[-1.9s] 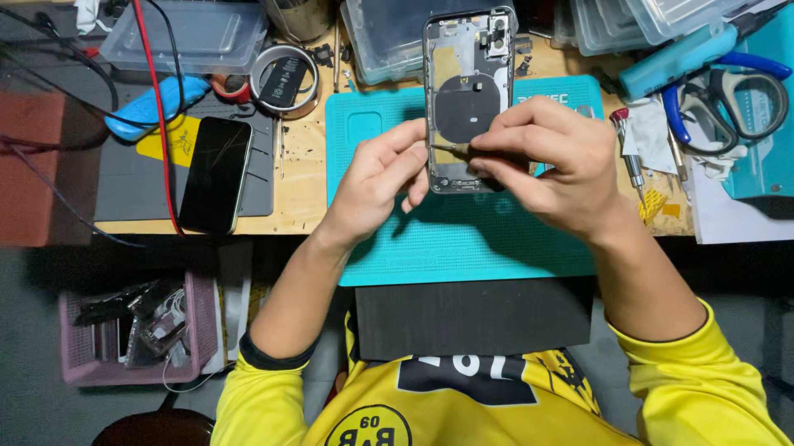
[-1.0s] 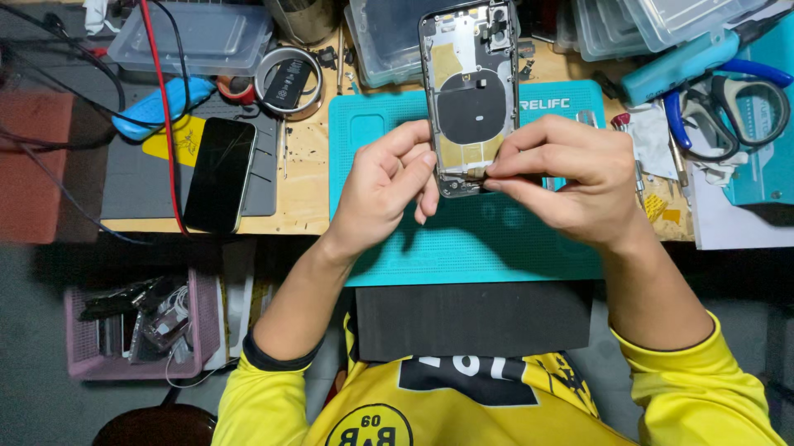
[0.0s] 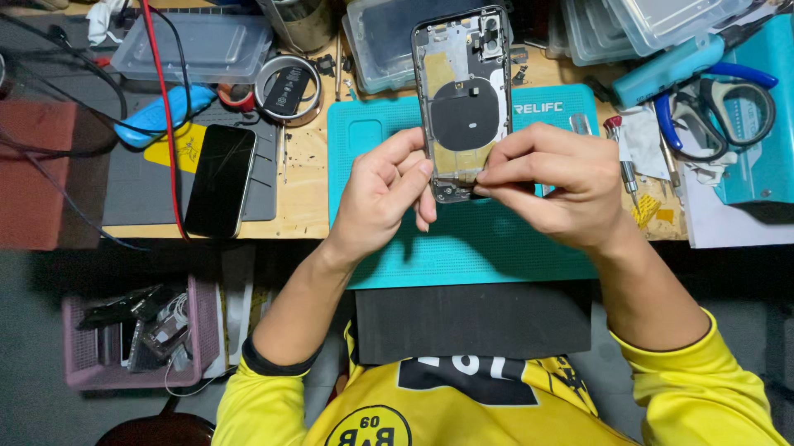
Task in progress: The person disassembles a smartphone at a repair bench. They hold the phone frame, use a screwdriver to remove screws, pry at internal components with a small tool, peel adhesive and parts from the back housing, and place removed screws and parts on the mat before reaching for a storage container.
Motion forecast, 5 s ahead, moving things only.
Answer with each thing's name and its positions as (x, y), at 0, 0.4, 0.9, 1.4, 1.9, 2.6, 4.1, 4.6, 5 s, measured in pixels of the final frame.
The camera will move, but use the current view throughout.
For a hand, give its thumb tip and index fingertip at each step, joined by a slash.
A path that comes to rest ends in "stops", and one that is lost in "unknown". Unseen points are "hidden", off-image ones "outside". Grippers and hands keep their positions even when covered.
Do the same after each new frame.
smartphone back housing with black charging coil: (463, 107) (450, 100) (451, 107) (443, 100) (444, 101) (455, 119) (429, 149) (430, 153) (436, 155)
brass-colored precision screwdriver: (496, 180) (505, 172) (561, 136) (526, 165) (498, 182) (502, 178) (538, 122) (531, 126) (526, 126)
left hand: (429, 162)/(448, 139) (418, 156)/(438, 136) (417, 155)/(440, 135) (419, 158)/(434, 133) (426, 160)/(438, 135) (423, 171)/(438, 150) (408, 176)/(411, 161) (412, 170)/(402, 162) (411, 167)/(399, 164)
right hand: (484, 184)/(487, 174) (493, 171)/(494, 163) (546, 137)/(565, 125) (510, 163)/(522, 151) (486, 193)/(486, 173) (476, 174)/(480, 157) (521, 123)/(531, 112) (514, 124)/(523, 115) (512, 125)/(521, 116)

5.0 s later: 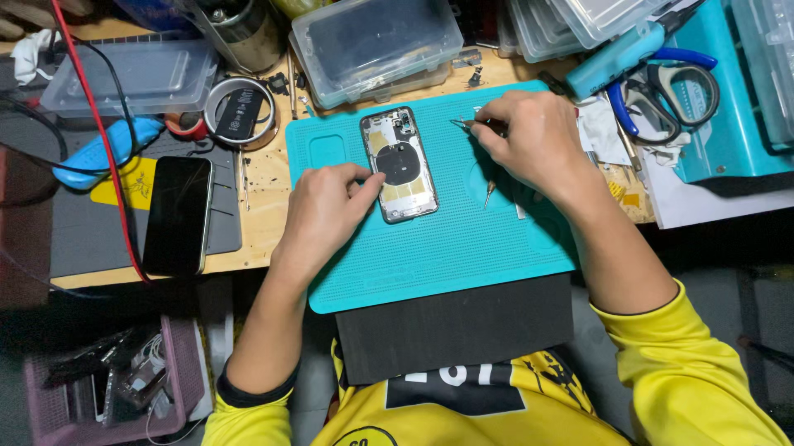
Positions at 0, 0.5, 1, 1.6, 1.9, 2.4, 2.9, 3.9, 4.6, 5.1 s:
brass-colored precision screwdriver: (490, 126) (493, 131) (495, 149) (500, 151) (502, 151) (508, 137) (511, 138) (511, 166) (538, 141) (514, 145)
left hand: (381, 179)/(369, 178) (422, 153)/(412, 127) (447, 142)/(443, 125) (447, 145)/(438, 138) (446, 145)/(439, 139) (442, 142)/(435, 138) (452, 130)/(449, 127) (439, 140)/(432, 131) (439, 141)/(432, 145) (442, 137)/(435, 133)
right hand: (477, 127)/(484, 118) (476, 127)/(481, 117) (480, 146)/(482, 144) (488, 147)/(489, 145) (488, 148)/(489, 144) (499, 134)/(499, 129) (501, 133)/(502, 130) (500, 162)/(500, 149) (522, 135)/(525, 130) (499, 141)/(502, 128)

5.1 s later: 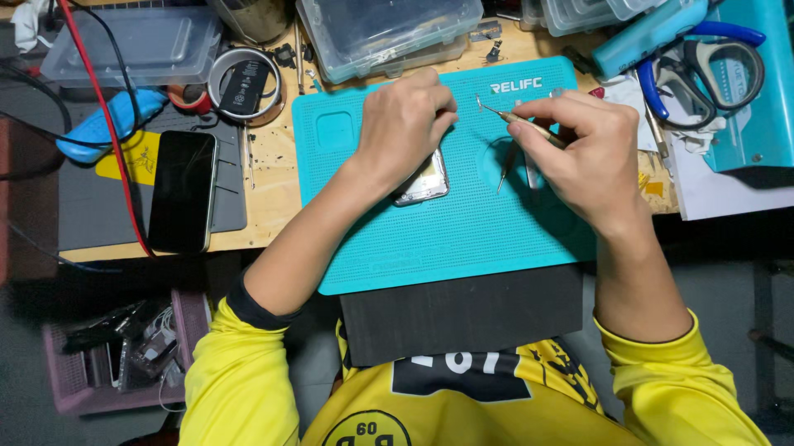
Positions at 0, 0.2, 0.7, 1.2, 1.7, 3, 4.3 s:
brass-colored precision screwdriver: (531, 128) (529, 135) (528, 155) (525, 158) (523, 157) (519, 157) (510, 154)
left hand: (455, 117)/(447, 112) (457, 114)/(448, 109) (461, 138)/(447, 131) (462, 141)/(449, 139) (461, 143)/(449, 138) (460, 147)/(443, 139) (397, 152)/(373, 109)
right hand: (515, 123)/(519, 109) (514, 136)/(518, 119) (512, 154)/(514, 138) (507, 158)/(510, 140) (505, 156)/(506, 140) (498, 153)/(501, 139) (491, 161)/(494, 143)

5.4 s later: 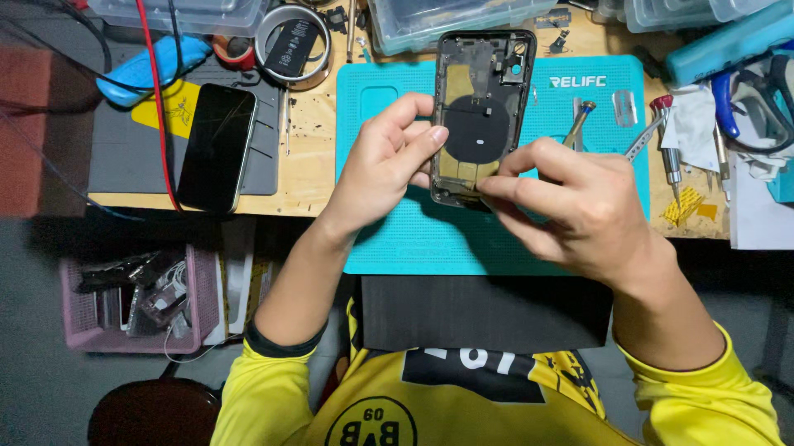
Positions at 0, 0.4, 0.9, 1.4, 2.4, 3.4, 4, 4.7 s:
brass-colored precision screwdriver: (515, 197) (515, 195) (516, 193) (518, 192) (517, 194) (504, 185) (506, 182) (513, 171)
right hand: (496, 202)/(487, 188) (496, 203)/(486, 187) (495, 201)/(488, 184) (495, 196)/(489, 181) (494, 195)/(489, 180) (477, 189)/(477, 172) (475, 182)/(477, 165) (481, 192)/(478, 153)

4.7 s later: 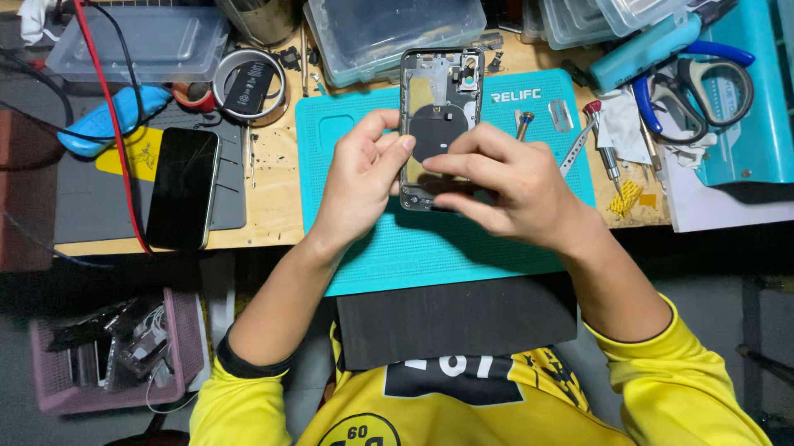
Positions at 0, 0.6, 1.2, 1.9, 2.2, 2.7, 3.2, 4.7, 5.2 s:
smartphone back housing with black charging coil: (440, 129) (434, 129) (429, 124) (427, 125) (429, 133) (423, 133) (412, 120) (425, 185) (411, 162)
brass-colored precision screwdriver: (470, 181) (464, 177) (458, 186) (447, 187) (449, 190) (451, 193) (475, 181) (514, 143) (534, 151)
left hand: (409, 138)/(416, 127) (409, 137)/(414, 124) (400, 133)/(407, 117) (398, 127)/(410, 118) (392, 128)/(412, 121) (337, 114)/(405, 102) (374, 118)/(401, 94) (424, 228)/(391, 131) (346, 155)/(432, 131)
right hand: (444, 203)/(436, 167) (435, 197)/(431, 162) (428, 191)/(429, 174) (426, 203)/(423, 175) (425, 197)/(429, 181) (427, 197)/(427, 185) (459, 186)/(456, 163) (503, 155)/(494, 164) (543, 162)/(517, 176)

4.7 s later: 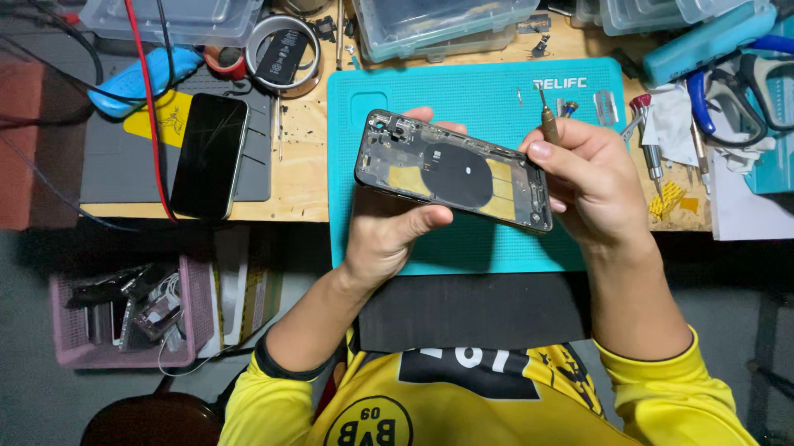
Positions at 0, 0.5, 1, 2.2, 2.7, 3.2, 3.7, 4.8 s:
smartphone back housing with black charging coil: (454, 171) (443, 146) (463, 176) (412, 125) (398, 131) (399, 137) (441, 145) (440, 156)
brass-colored precision screwdriver: (551, 134) (572, 144) (579, 130) (571, 88) (536, 78) (539, 69) (523, 85) (477, 129)
left hand: (453, 216)/(425, 113) (378, 134)/(467, 115) (404, 134)/(485, 144) (386, 110)/(403, 85) (369, 106)/(381, 84) (368, 117)/(378, 85) (443, 129)/(444, 117) (444, 143)/(445, 141)
right hand: (538, 146)/(527, 155) (581, 156)/(550, 169) (586, 138)/(563, 154) (564, 100)/(561, 87) (523, 88)/(535, 80) (527, 95)/(542, 83) (507, 109)/(527, 108) (454, 150)/(456, 136)

